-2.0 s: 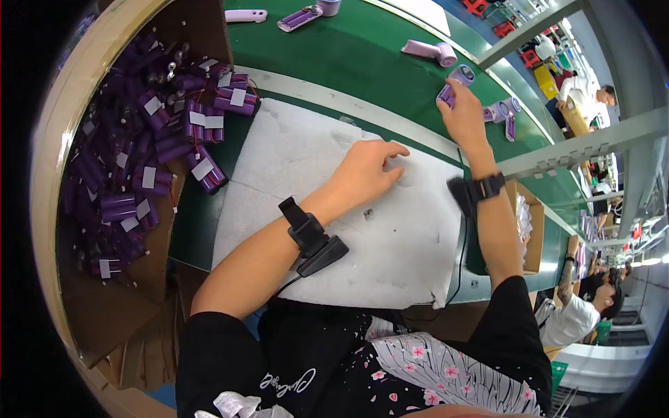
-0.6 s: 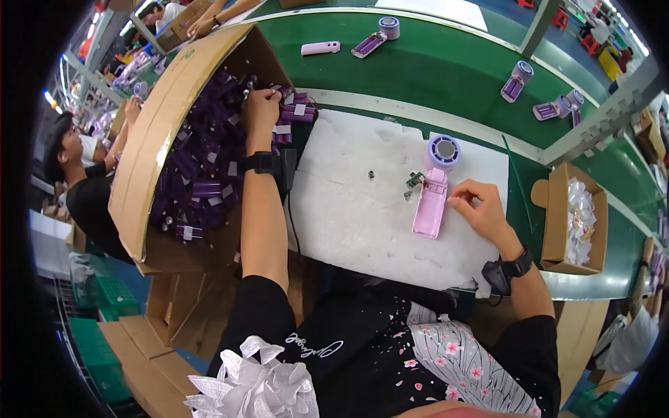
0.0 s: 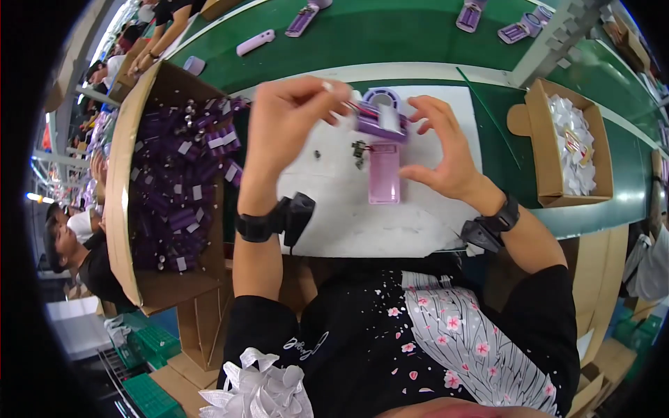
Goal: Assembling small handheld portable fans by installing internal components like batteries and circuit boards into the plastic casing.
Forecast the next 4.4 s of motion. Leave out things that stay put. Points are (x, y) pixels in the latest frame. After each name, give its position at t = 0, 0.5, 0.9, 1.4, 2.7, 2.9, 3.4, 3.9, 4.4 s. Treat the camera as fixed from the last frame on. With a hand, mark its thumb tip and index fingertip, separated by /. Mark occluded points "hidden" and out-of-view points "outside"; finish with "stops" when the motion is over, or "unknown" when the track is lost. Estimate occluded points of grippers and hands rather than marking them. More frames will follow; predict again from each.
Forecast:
pink fan casing with lavender head: (384, 157) (392, 154) (411, 148) (419, 144) (417, 150) (416, 150) (416, 147) stops
purple battery pack with wire: (380, 121) (436, 128) (429, 160) (432, 174) (456, 152) (456, 164) (445, 170) stops
small green circuit board: (359, 148) (370, 153) (386, 150) (397, 156) (390, 150) (391, 149) hidden hidden hidden
white adhesive backing paper: (388, 117) (446, 130) hidden hidden hidden hidden hidden hidden hidden
left hand: (343, 90)/(344, 89) (391, 177)/(381, 150) (395, 170)/(393, 153) (401, 174)/(407, 158) (399, 163)/(400, 159) (403, 163)/(401, 159) (408, 151)/(410, 155) (404, 152)/(412, 153) (404, 156)/(411, 154)
right hand: (403, 153)/(412, 109) (417, 138)/(429, 107) (417, 160)/(424, 148) (423, 171)/(423, 159) (448, 127)/(441, 133) (440, 142)/(441, 156) (422, 167)/(430, 155) (418, 160)/(418, 152) (416, 164)/(417, 157)

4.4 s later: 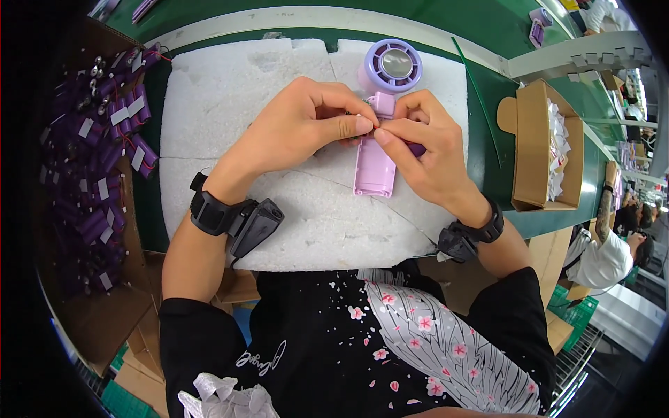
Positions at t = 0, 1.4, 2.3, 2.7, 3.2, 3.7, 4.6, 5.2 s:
pink fan casing with lavender head: (382, 115) (382, 125) (384, 130) (385, 133) (384, 130) (377, 127) stops
small green circuit board: hidden (369, 109) (385, 118) (387, 123) (386, 120) (376, 112) (378, 118) (372, 118)
left hand: (367, 130)/(375, 126) (353, 125)/(374, 96) (358, 129)/(371, 110) (358, 136)/(374, 115) (356, 130)/(372, 112) (362, 132)/(368, 102) (361, 135)/(371, 108) (359, 129)/(382, 110)
right hand: (379, 138)/(380, 130) (379, 140)/(383, 133) (383, 130)/(390, 99) (383, 137)/(390, 109) (381, 131)/(385, 105) (381, 125)/(385, 99) (388, 125)/(391, 108) (387, 120)/(397, 109)

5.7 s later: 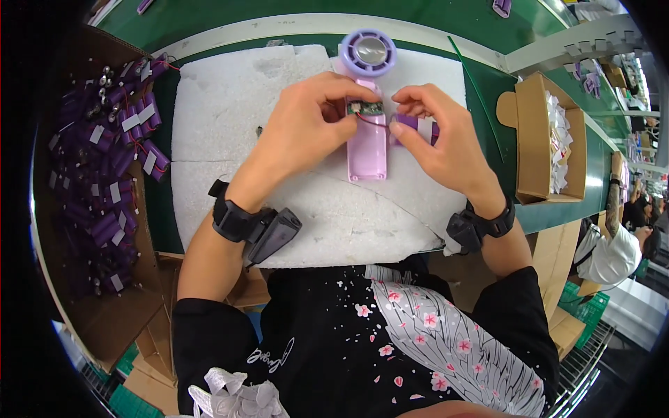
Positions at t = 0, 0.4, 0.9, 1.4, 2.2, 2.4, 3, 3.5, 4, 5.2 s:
pink fan casing with lavender head: (367, 113) (362, 109) (364, 108) (355, 101) (345, 97) (345, 98) (352, 104) (355, 105) (359, 104) (367, 102)
purple battery pack with wire: (415, 130) (406, 128) (404, 128) (396, 126) (399, 122) (399, 122) (404, 149) (401, 148) (364, 150) (368, 140)
small green circuit board: (365, 108) (358, 101) (360, 101) (354, 98) (346, 98) (349, 96) (354, 100) (358, 101) (367, 102) (372, 119)
white adhesive backing paper: (424, 129) (411, 124) (411, 124) (403, 120) (551, 125) hidden hidden hidden hidden hidden
left hand: (352, 121)/(375, 100) (345, 114)/(366, 93) (347, 112)/(368, 90) (338, 111)/(361, 89) (328, 108)/(350, 85) (332, 108)/(354, 84) (345, 114)/(360, 87) (351, 110)/(363, 86) (351, 109)/(367, 87) (362, 138)/(373, 95)
right hand: (393, 127)/(400, 108) (421, 138)/(424, 130) (418, 134)/(422, 129) (406, 142)/(410, 133) (545, 116)/(550, 117) (423, 121)/(429, 99) (409, 169)/(376, 121) (413, 192)/(385, 109) (370, 185)/(365, 121) (363, 151)/(372, 114)

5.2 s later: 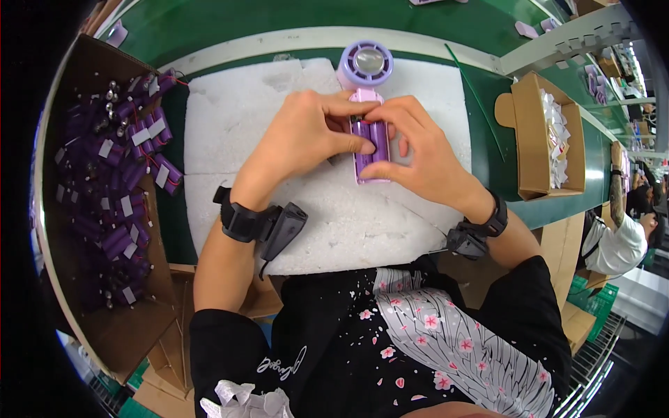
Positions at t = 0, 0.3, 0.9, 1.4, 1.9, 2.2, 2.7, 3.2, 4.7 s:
pink fan casing with lavender head: (368, 113) (380, 124) outside stops
purple battery pack with wire: (371, 149) (382, 165) outside stops
purple battery pack with wire: (159, 84) (159, 84) (159, 84) (167, 70) (176, 57) (382, 87) (401, 108) (392, 108) (376, 80)
left hand: (367, 147)/(376, 106) (371, 161)/(383, 121) (339, 91)/(332, 50) (178, 86)/(184, 73) (162, 48)/(162, 46) (331, 36)/(335, 38) (367, 75)/(372, 59) (367, 64)/(371, 63) (364, 63)/(370, 43)
right hand: (369, 160)/(376, 124) (384, 159)/(382, 130) (396, 90)/(401, 52) (379, 107)/(377, 100) (369, 109)/(367, 96) (361, 113)/(370, 63) (384, 99)/(367, 95) (372, 124)/(365, 100) (392, 98)/(385, 78)

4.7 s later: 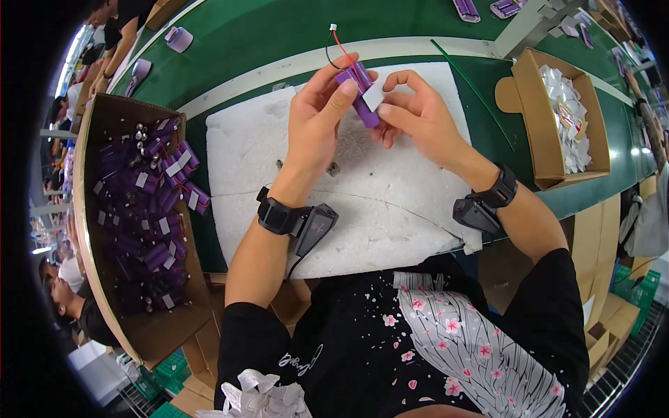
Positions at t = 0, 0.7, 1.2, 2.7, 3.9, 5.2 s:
purple battery pack with wire: (360, 94) (367, 110) (363, 109) (346, 111) (353, 104) (393, 117)
left hand: (348, 80)/(356, 59) (374, 103)/(376, 78) (368, 99)/(370, 74) (351, 98)/(350, 76) (349, 87)/(354, 73) (384, 104)/(388, 87)
right hand: (384, 107)/(377, 89) (381, 118)/(381, 123) (382, 118)/(382, 123) (359, 116)/(363, 120) (373, 113)/(377, 113) (385, 141)/(383, 103)

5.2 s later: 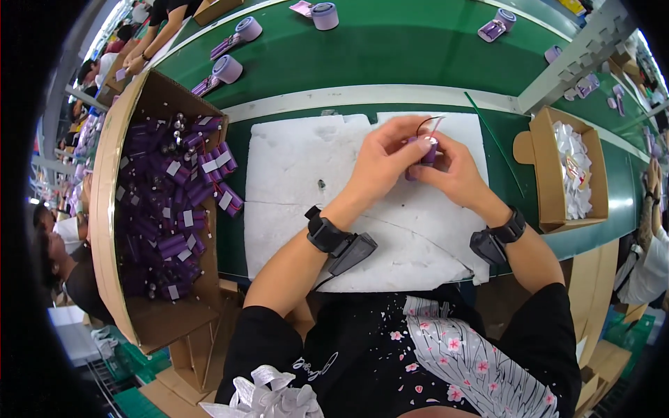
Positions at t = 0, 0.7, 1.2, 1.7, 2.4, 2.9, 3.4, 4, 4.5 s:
purple battery pack with wire: (424, 153) (420, 138) (418, 136) (421, 149) (428, 174) (440, 176) (447, 158) stops
pink fan casing with lavender head: (317, 14) (323, 7) (362, 4) (441, 162) (427, 158) (419, 158) (418, 163) (417, 164) (424, 164)
small green circuit board: hidden hidden hidden (400, 145) (401, 160) (408, 156) (418, 159) (420, 155) (421, 149)
left hand: (419, 141)/(424, 126) (327, 18)/outside (324, 37)/(323, 26) (364, 127)/(367, 129) (391, 166)/(395, 152) (392, 163)/(394, 152) (396, 164)/(398, 152) (401, 166)/(402, 152) (406, 164)/(400, 155)
right hand: (413, 174)/(415, 139) (398, 144)/(402, 128) (399, 126)/(406, 126) (403, 160)/(414, 149) (418, 167)/(409, 148) (426, 169)/(416, 154) (425, 170)/(427, 152) (426, 170)/(426, 150) (428, 158)/(431, 143)

